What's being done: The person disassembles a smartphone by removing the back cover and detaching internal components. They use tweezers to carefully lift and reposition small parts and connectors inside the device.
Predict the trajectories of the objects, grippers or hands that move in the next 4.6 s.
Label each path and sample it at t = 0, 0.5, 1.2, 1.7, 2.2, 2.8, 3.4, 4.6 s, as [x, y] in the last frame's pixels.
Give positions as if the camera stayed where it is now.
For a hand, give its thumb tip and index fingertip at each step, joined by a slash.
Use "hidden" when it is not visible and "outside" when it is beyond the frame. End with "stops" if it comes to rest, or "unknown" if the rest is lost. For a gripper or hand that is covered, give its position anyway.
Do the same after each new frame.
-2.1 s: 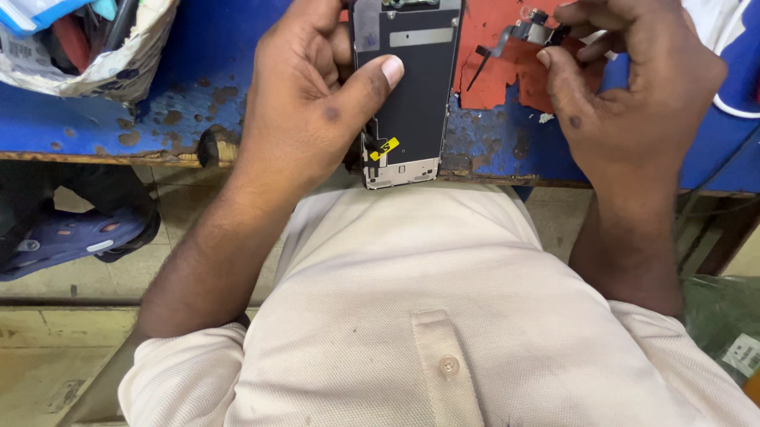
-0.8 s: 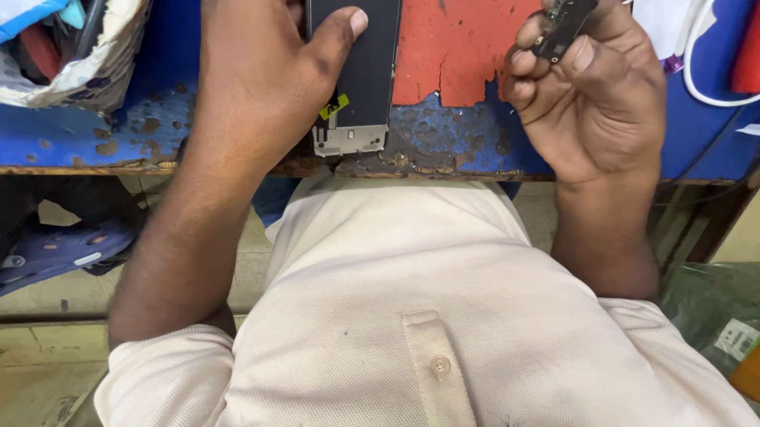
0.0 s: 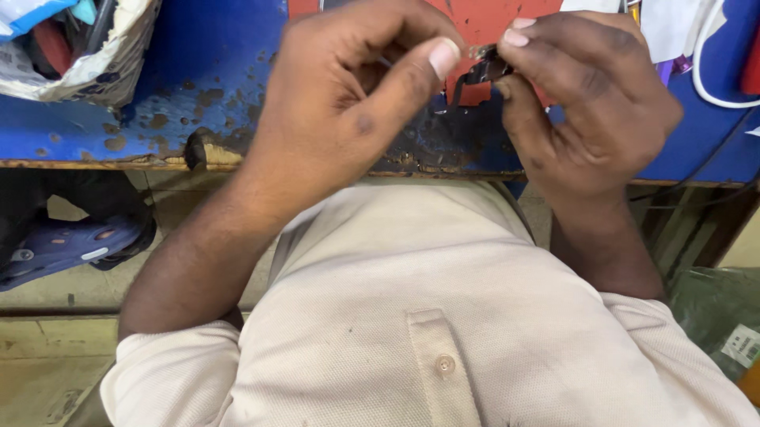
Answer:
black earpiece speaker with flex cable: [484, 66] [461, 79] [464, 67] [506, 98] [502, 100] [492, 114] [493, 119] [497, 101]
left hand: [446, 53]/[455, 53] [442, 64]/[443, 81] [453, 67]/[451, 66] [484, 104]/[474, 84] [472, 106]/[471, 86] [467, 121]/[473, 102] [475, 124]/[478, 108] [465, 108]/[460, 92]
right hand: [509, 67]/[516, 49] [474, 74]/[486, 60] [480, 72]/[486, 54] [496, 107]/[515, 69] [506, 109]/[520, 77] [517, 102]/[515, 99] [526, 108]/[518, 106] [533, 80]/[536, 65]

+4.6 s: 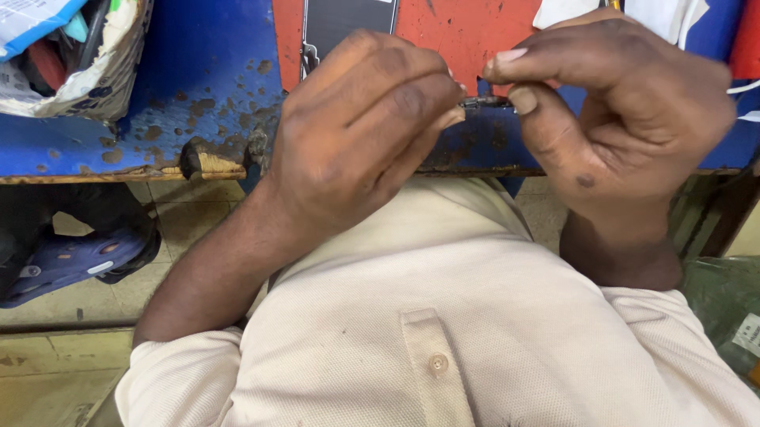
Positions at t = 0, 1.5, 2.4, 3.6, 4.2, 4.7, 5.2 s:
black earpiece speaker with flex cable: [482, 102] [474, 99] [459, 48] [428, 50] [422, 48] stops
left hand: [451, 109]/[443, 95] [457, 110]/[484, 36] [456, 67]/[444, 22] [443, 62]/[440, 46] [445, 60]/[440, 52] stops
right hand: [519, 79]/[521, 64] [486, 97]/[494, 99] [488, 70]/[547, 41] [474, 75]/[493, 53] [475, 82]/[491, 53] [468, 75]/[492, 49] [466, 80]/[490, 50]

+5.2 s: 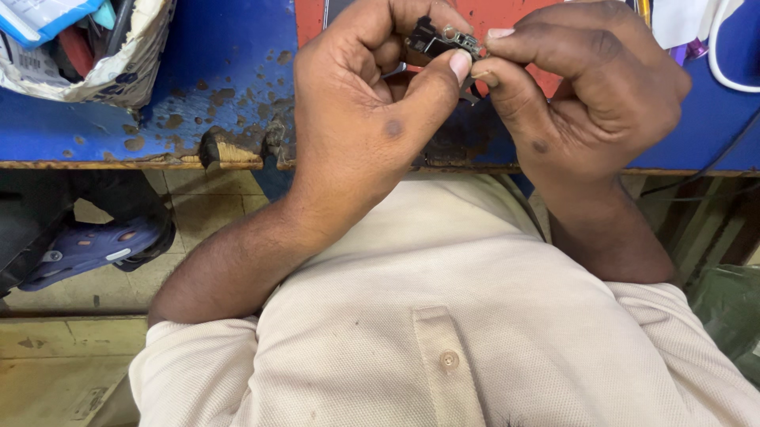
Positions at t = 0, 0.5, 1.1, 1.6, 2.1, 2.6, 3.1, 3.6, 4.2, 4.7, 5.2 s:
black earpiece speaker with flex cable: [439, 44] [436, 44] [435, 45] [434, 46] [446, 52] [437, 39] [391, 27] [384, 23] [428, 39] [449, 56] [452, 67]
small metal bracket: [462, 40] [461, 42] [460, 42] [458, 44] [472, 55] [488, 61] [595, 18] [585, 23] [518, 31] stops
left hand: [463, 56]/[456, 52] [463, 56]/[456, 53] [465, 54]/[456, 54] [464, 52]/[456, 52] [458, 68]/[457, 46] [446, 55]/[446, 32] [394, 37]/[393, 14] [392, 34]/outside [434, 56]/[396, 10] [461, 74]/[422, 10] [447, 90]/outside
right hand: [483, 77]/[507, 47] [477, 85]/[507, 52] [472, 81]/[505, 47] [473, 73]/[503, 40] [491, 69]/[509, 50] [506, 60]/[531, 50] [607, 30]/[617, 34] [595, 51]/[601, 51] [555, 42]/[566, 30] [483, 50]/[490, 47] [520, 23]/[524, 22]

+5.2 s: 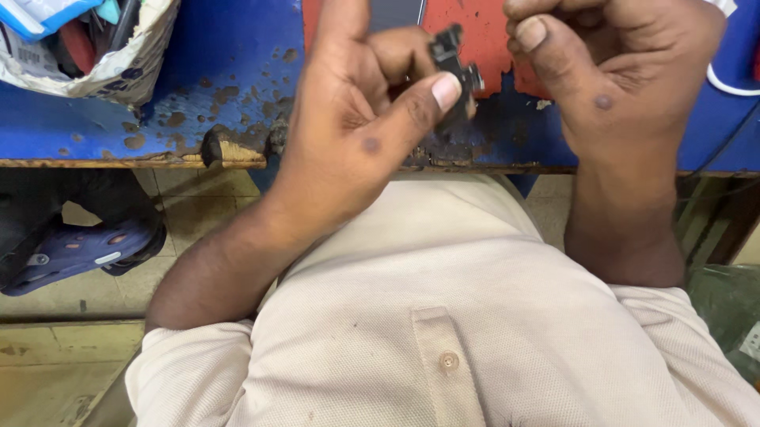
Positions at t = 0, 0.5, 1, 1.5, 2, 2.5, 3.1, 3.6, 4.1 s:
black earpiece speaker with flex cable: [454, 65] [471, 169] [435, 36] [433, 4] outside outside outside outside outside
left hand: [449, 88]/outside [470, 145]/[493, 19] [444, 36]/[432, 42] [429, 22]/[415, 36] outside outside outside outside outside
right hand: [520, 22]/[524, 22] [495, 136]/[505, 118] [466, 49]/[492, 15] [476, 49]/outside outside outside outside outside outside

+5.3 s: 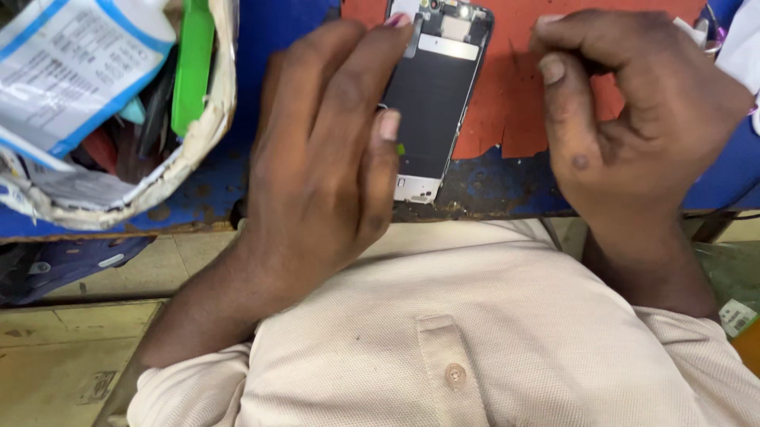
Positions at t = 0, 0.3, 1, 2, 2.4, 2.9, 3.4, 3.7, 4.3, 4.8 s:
smartphone display assembly: [425, 102] [425, 102] [420, 101] [446, 165] [452, 220] [444, 217] [435, 209] [436, 213] [439, 212] [444, 204]
black earpiece speaker with flex cable: [449, 26] hidden hidden [405, 144] [451, 223] [445, 218] [444, 203] [444, 205] [448, 203] [451, 196]
left hand: [371, 110]/[382, 47] [347, 178]/[352, 126] [337, 192]/[325, 172] [425, 156]/[439, 115] [453, 240]/[437, 138] [449, 234]/[438, 217] [445, 228]/[429, 211] [445, 224]/[427, 215] [450, 219]/[438, 210] [465, 215]/[448, 196]
right hand: [581, 64]/[566, 50] [524, 108]/[518, 94] [421, 176]/[466, 86] [449, 245]/[549, 162] [483, 223]/[495, 179] [477, 217]/[489, 179] [471, 206]/[499, 178] [478, 205]/[505, 166] [485, 202]/[507, 166] [495, 173]/[505, 154]

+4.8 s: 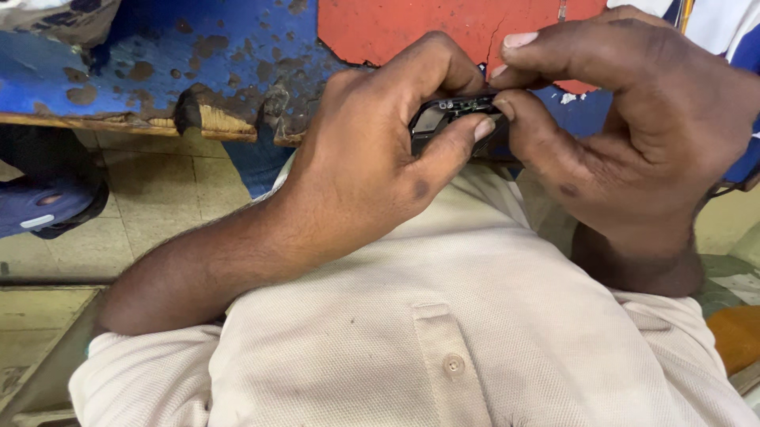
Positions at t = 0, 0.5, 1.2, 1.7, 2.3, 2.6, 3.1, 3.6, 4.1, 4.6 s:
smartphone display assembly: [461, 123] [461, 114] [463, 107] [475, 124] [477, 123] [451, 118] [449, 126] [464, 136] stops
black earpiece speaker with flex cable: [470, 111] [468, 103] [470, 96] [490, 113] [489, 93] [470, 73] [476, 89] [487, 109] stops
metal tweezers: [683, 53] [683, 53] [683, 53] [683, 53] [683, 53] [683, 53] [687, 48] [723, 112] [674, 106] [683, 104]
left hand: [491, 121]/[474, 97] [480, 116]/[464, 94] [491, 108]/[480, 78] [505, 119]/[488, 100] [500, 99]/[491, 75] [477, 77]/[474, 46] [472, 97]/[471, 71] [486, 116]/[485, 94] [493, 122]/[493, 96] [494, 123]/[492, 95]
right hand: [521, 85]/[542, 48] [531, 82]/[551, 43] [533, 90]/[565, 43] [535, 111]/[555, 57] [576, 91]/[589, 61] [705, 83]/[706, 75] [651, 91]/[670, 83] [687, 113]/[703, 95] [568, 136]/[601, 120] [564, 109]/[588, 121]

